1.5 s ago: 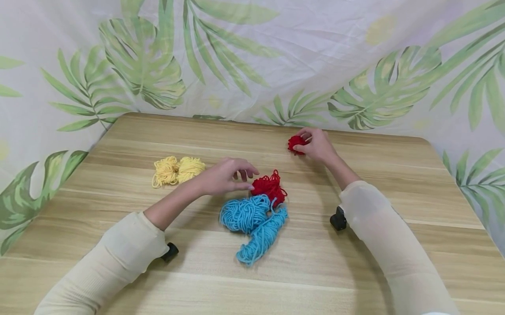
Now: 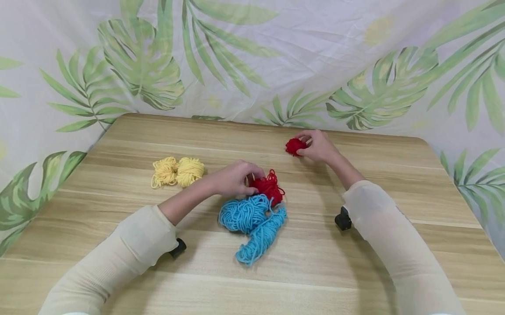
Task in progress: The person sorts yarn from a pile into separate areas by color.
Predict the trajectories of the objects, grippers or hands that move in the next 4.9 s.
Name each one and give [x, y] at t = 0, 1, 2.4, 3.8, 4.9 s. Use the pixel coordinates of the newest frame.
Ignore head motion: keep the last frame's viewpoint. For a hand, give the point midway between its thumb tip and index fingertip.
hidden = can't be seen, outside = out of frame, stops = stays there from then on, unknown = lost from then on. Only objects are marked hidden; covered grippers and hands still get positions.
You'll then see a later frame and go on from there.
loose red yarn bundle: [267, 188] [268, 179] [271, 167] [274, 155] [275, 149]
left hand: [252, 186] [252, 177] [256, 164] [260, 152] [261, 146]
right hand: [287, 145] [293, 147] [297, 155] [292, 165] [288, 173]

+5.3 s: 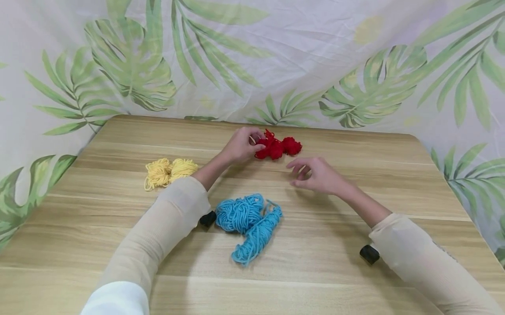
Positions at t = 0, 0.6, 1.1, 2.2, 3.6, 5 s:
slim blue yarn skein: [257, 235] [257, 235] [257, 235] [257, 235] [262, 239] [299, 195]
left hand: [255, 144] [256, 143] [257, 147] [250, 149] [243, 152] [244, 156]
right hand: [280, 176] [279, 178] [277, 179] [265, 193] [268, 220] [308, 186]

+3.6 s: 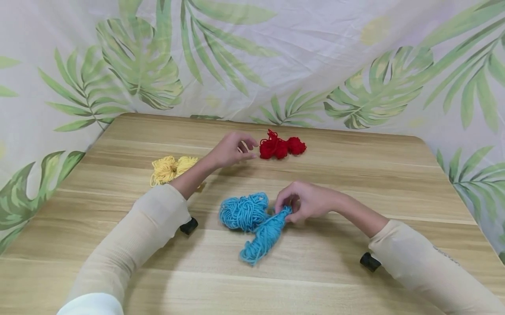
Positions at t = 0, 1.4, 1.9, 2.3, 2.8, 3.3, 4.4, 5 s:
slim blue yarn skein: [265, 237] [303, 194] [317, 185] [331, 179] [346, 176] [360, 174] [394, 172] [404, 173]
left hand: [248, 151] [249, 155] [248, 156] [247, 160] [249, 165] [247, 170] stops
right hand: [271, 218] [312, 185] [328, 181] [342, 179] [357, 180] [372, 181] [395, 178] [404, 183]

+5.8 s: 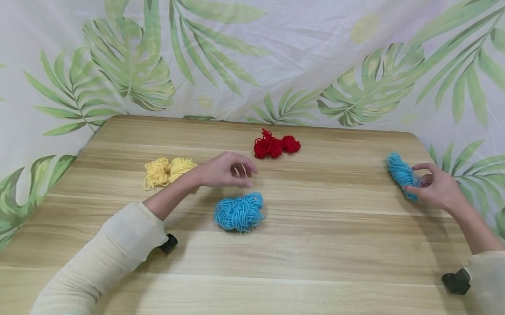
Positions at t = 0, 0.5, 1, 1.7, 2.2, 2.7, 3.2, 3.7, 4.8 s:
round blue yarn bundle: [238, 213] [238, 213] [239, 213] [240, 212] [246, 208] [260, 201] [268, 198] [271, 196] [293, 191]
left hand: [244, 181] [244, 198] [242, 207] [240, 206] [244, 201] [255, 193] [262, 189] [266, 187] [286, 181]

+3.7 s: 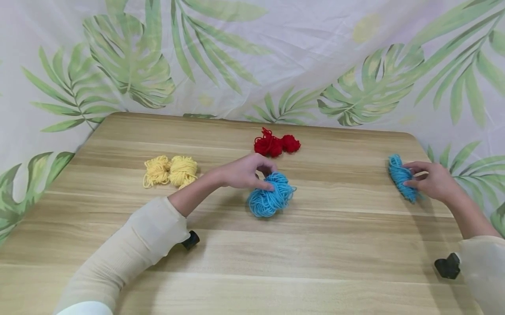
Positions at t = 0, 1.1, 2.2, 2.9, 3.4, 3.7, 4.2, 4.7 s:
round blue yarn bundle: [271, 195] [293, 190] [317, 190] [328, 189] [336, 194] [344, 195] [356, 193] [359, 193]
left hand: [266, 186] [286, 180] [308, 179] [319, 179] [326, 181] [333, 182] [340, 181] [343, 181]

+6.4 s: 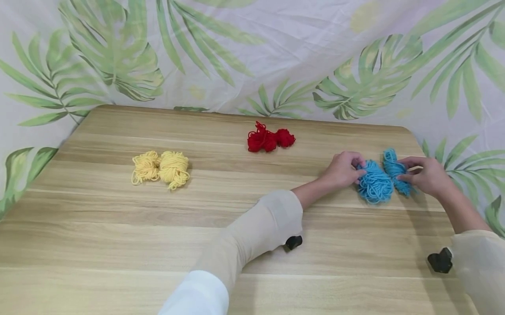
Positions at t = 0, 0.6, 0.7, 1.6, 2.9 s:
round blue yarn bundle: [374, 182] [379, 179] [380, 179] [389, 179] [385, 178]
left hand: [354, 171] [355, 169] [356, 168] [366, 170] [313, 162]

